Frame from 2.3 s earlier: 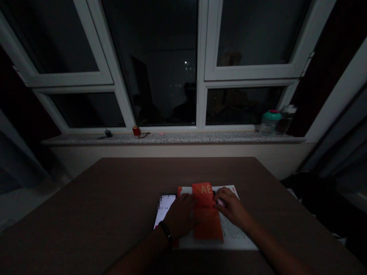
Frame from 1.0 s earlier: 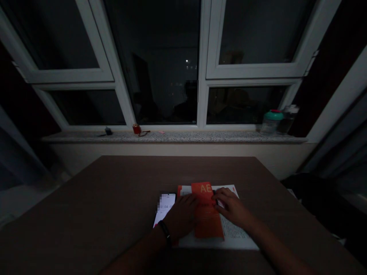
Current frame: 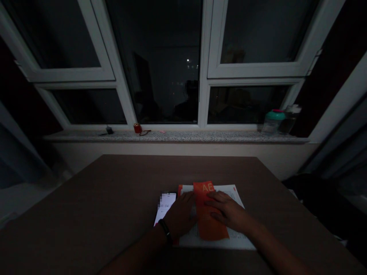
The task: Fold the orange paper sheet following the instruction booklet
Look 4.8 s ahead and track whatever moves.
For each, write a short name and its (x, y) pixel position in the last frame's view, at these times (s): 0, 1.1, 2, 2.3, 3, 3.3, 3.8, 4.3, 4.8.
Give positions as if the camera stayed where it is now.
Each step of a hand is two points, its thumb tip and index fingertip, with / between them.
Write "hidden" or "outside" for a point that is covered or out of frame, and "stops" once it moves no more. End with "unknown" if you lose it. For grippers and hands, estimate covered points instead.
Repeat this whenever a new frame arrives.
right hand: (213, 214)/(205, 205) (212, 214)/(205, 205) (212, 213)/(205, 205) (212, 213)/(205, 204) (212, 214)/(205, 205) (212, 214)/(205, 205) (212, 213)/(206, 204) (224, 205)/(220, 208) (225, 203)/(218, 198)

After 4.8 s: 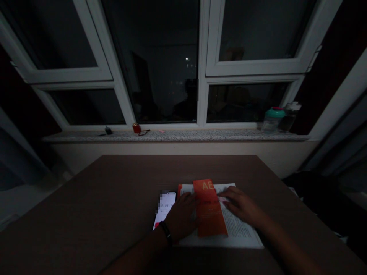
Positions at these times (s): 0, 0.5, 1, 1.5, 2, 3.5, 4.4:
left hand: (201, 220)/(203, 201) (201, 220)/(203, 201) (201, 221)/(202, 202) (200, 220)/(203, 201) (199, 221)/(202, 201) (198, 220)/(204, 201) (202, 222)/(214, 219)
right hand: (225, 202)/(218, 198) (224, 199)/(223, 199) (220, 197)/(222, 197) (219, 198)/(223, 199) (220, 205)/(225, 204) (218, 201)/(221, 201) (218, 201)/(218, 201)

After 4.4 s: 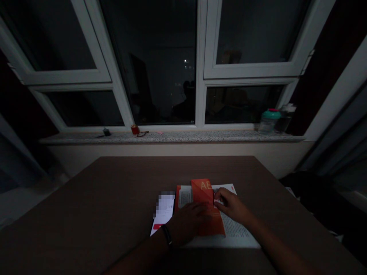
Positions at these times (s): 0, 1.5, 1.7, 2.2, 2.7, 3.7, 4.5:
orange paper sheet: (206, 207) (198, 201) stops
small pink tool: (218, 202) (210, 200) (210, 204) (211, 206) (211, 204) (212, 211) (211, 207)
left hand: (201, 223)/(213, 219) (207, 238)/(210, 214) (207, 239)/(210, 214) (207, 237)/(210, 214) (206, 231)/(210, 210) (198, 222)/(211, 212) (188, 223)/(205, 212)
right hand: (216, 202)/(217, 202) (212, 203)/(213, 205) (212, 207)/(212, 208) (212, 209)/(214, 208) (212, 209)/(215, 207) (212, 216)/(216, 214) (212, 211)/(215, 209)

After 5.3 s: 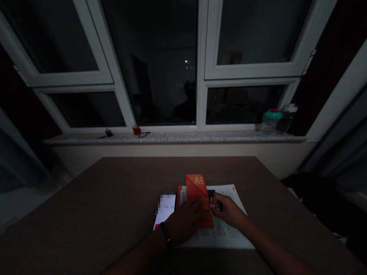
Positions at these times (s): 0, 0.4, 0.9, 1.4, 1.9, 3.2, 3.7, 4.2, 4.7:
orange paper sheet: (199, 201) (196, 207) (197, 210) (197, 211) (197, 213) (197, 218) stops
left hand: (199, 222)/(210, 213) (202, 229)/(208, 216) (201, 234)/(208, 218) (201, 225)/(210, 213) (204, 229)/(211, 216) (207, 235)/(210, 220) stops

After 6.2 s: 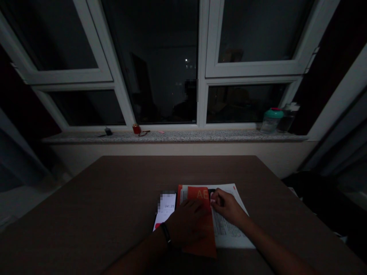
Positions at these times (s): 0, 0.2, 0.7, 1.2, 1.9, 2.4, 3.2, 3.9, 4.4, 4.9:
orange paper sheet: (199, 219) (200, 223) (201, 223) (201, 223) (201, 224) (200, 224) (199, 229) (197, 232) stops
small pink tool: (213, 201) (213, 203) (213, 205) (213, 208) (215, 214) (214, 202) (213, 200) (212, 203) (213, 206) (214, 200)
left hand: (207, 239)/(210, 214) (209, 236)/(211, 218) (207, 234)/(212, 217) (206, 234)/(211, 215) (207, 234)/(211, 215) (207, 234)/(210, 216) (205, 226)/(210, 217) (207, 230)/(211, 217) stops
right hand: (213, 204)/(215, 203) (213, 205)/(215, 204) (213, 208)/(219, 208) (216, 212)/(217, 211) (217, 214)/(218, 216) (215, 202)/(216, 206) (215, 202)/(217, 204) (214, 204)/(217, 206) (214, 208)/(218, 209) (214, 202)/(217, 203)

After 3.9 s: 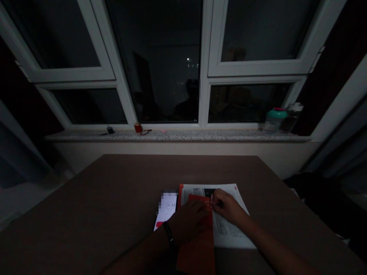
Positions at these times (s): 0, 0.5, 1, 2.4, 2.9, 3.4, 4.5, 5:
orange paper sheet: (198, 231) (197, 232) (196, 233) (198, 231) (198, 230) (196, 230) (196, 223) (196, 222)
left hand: (208, 229)/(212, 216) (208, 229)/(212, 211) (208, 230)/(211, 215) (207, 232)/(212, 212) (208, 230)/(212, 213) (207, 230)/(212, 214) (206, 220)/(215, 206) (206, 220)/(214, 205)

